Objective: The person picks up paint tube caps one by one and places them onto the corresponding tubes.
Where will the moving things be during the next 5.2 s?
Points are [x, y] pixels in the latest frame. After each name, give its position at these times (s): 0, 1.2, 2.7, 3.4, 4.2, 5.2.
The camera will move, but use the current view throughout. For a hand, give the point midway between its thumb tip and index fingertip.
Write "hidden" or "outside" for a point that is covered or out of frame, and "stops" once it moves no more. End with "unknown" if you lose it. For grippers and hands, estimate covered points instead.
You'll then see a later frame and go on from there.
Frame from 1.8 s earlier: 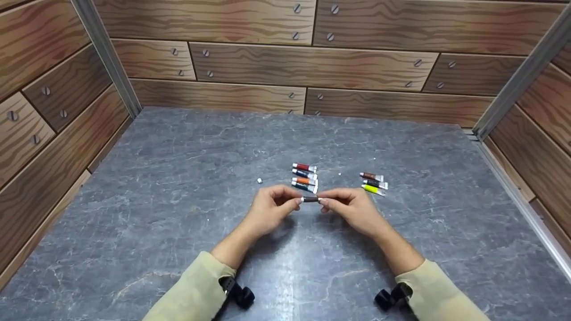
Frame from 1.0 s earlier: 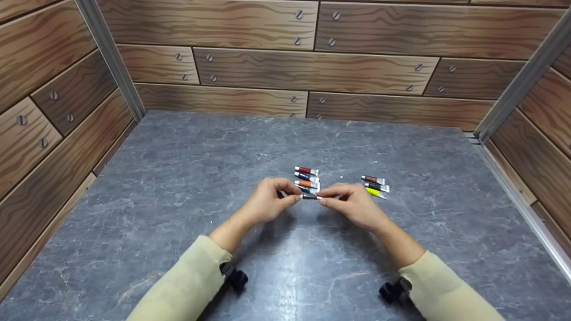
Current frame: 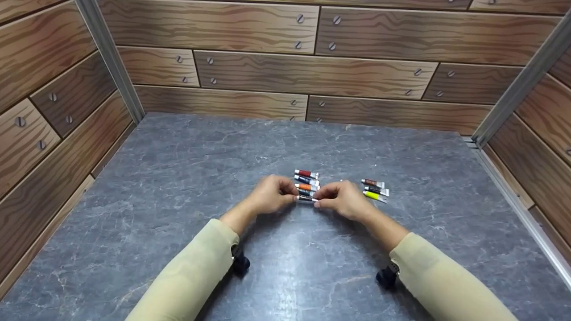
reddish-brown paint tube: [373, 183] [373, 183] [373, 183] [372, 180] [375, 183] [367, 195]
left hand: [305, 202] [302, 200] [268, 177] [263, 189] [266, 208] [266, 216]
right hand: [322, 205] [331, 198] [373, 184] [377, 185] [379, 188] [369, 199]

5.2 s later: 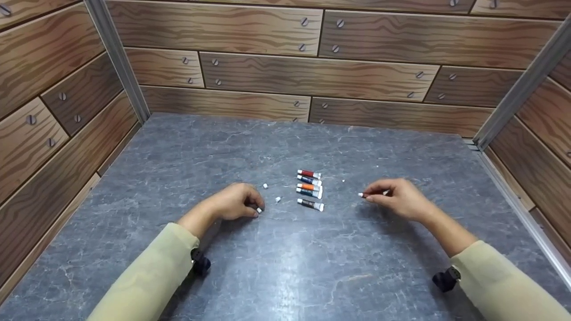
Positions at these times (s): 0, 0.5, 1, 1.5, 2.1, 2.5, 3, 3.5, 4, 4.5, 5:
reddish-brown paint tube: [368, 194] [360, 202] [351, 206] [340, 206] [332, 205] [329, 205] [326, 208] [323, 210] stops
small white cap: [259, 210] [259, 210] [268, 208] [289, 206] [303, 205] [306, 208] [307, 210] stops
left hand: [269, 215] [268, 215] [278, 213] [300, 210] [313, 210] [314, 212] stops
right hand: [370, 199] [361, 207] [354, 211] [344, 211] [336, 210] [335, 208] [333, 213] stops

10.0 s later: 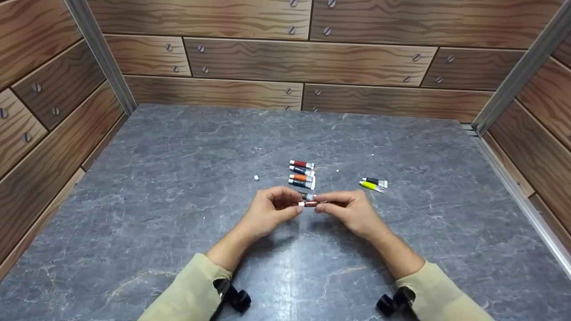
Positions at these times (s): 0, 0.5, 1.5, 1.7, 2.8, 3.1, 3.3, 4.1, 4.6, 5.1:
reddish-brown paint tube: [312, 204] [310, 205] [300, 202] stops
left hand: [310, 208] [310, 209] [300, 204] [300, 203] [300, 203] [293, 194] [284, 185] [264, 169] [271, 177] [277, 188]
right hand: [323, 206] [323, 207] [318, 206] [317, 206] [324, 201] [343, 189] [358, 179] [377, 177] stops

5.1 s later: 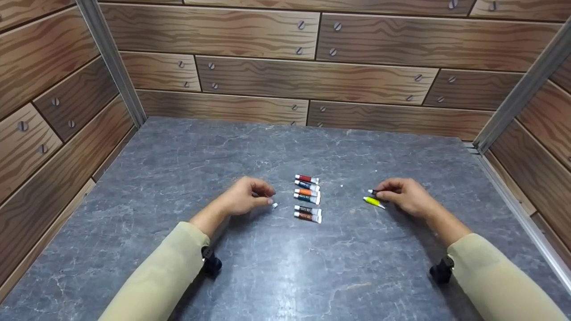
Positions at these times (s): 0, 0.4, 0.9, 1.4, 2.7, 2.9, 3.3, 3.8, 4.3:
black paint tube: [377, 193] [374, 191] [364, 193] [355, 196] [330, 207] [328, 209] [324, 211] [320, 215] [319, 215]
small white cap: [275, 205] [275, 205] [275, 205] [275, 205] [297, 207] [300, 208] [303, 212] [306, 217] [308, 216]
left hand: [283, 202] [284, 207] [286, 210] [286, 210] [308, 212] [310, 214] [312, 218] [316, 221] [316, 220]
right hand: [382, 197] [378, 196] [369, 198] [360, 201] [337, 210] [335, 211] [331, 214] [327, 219] [327, 219]

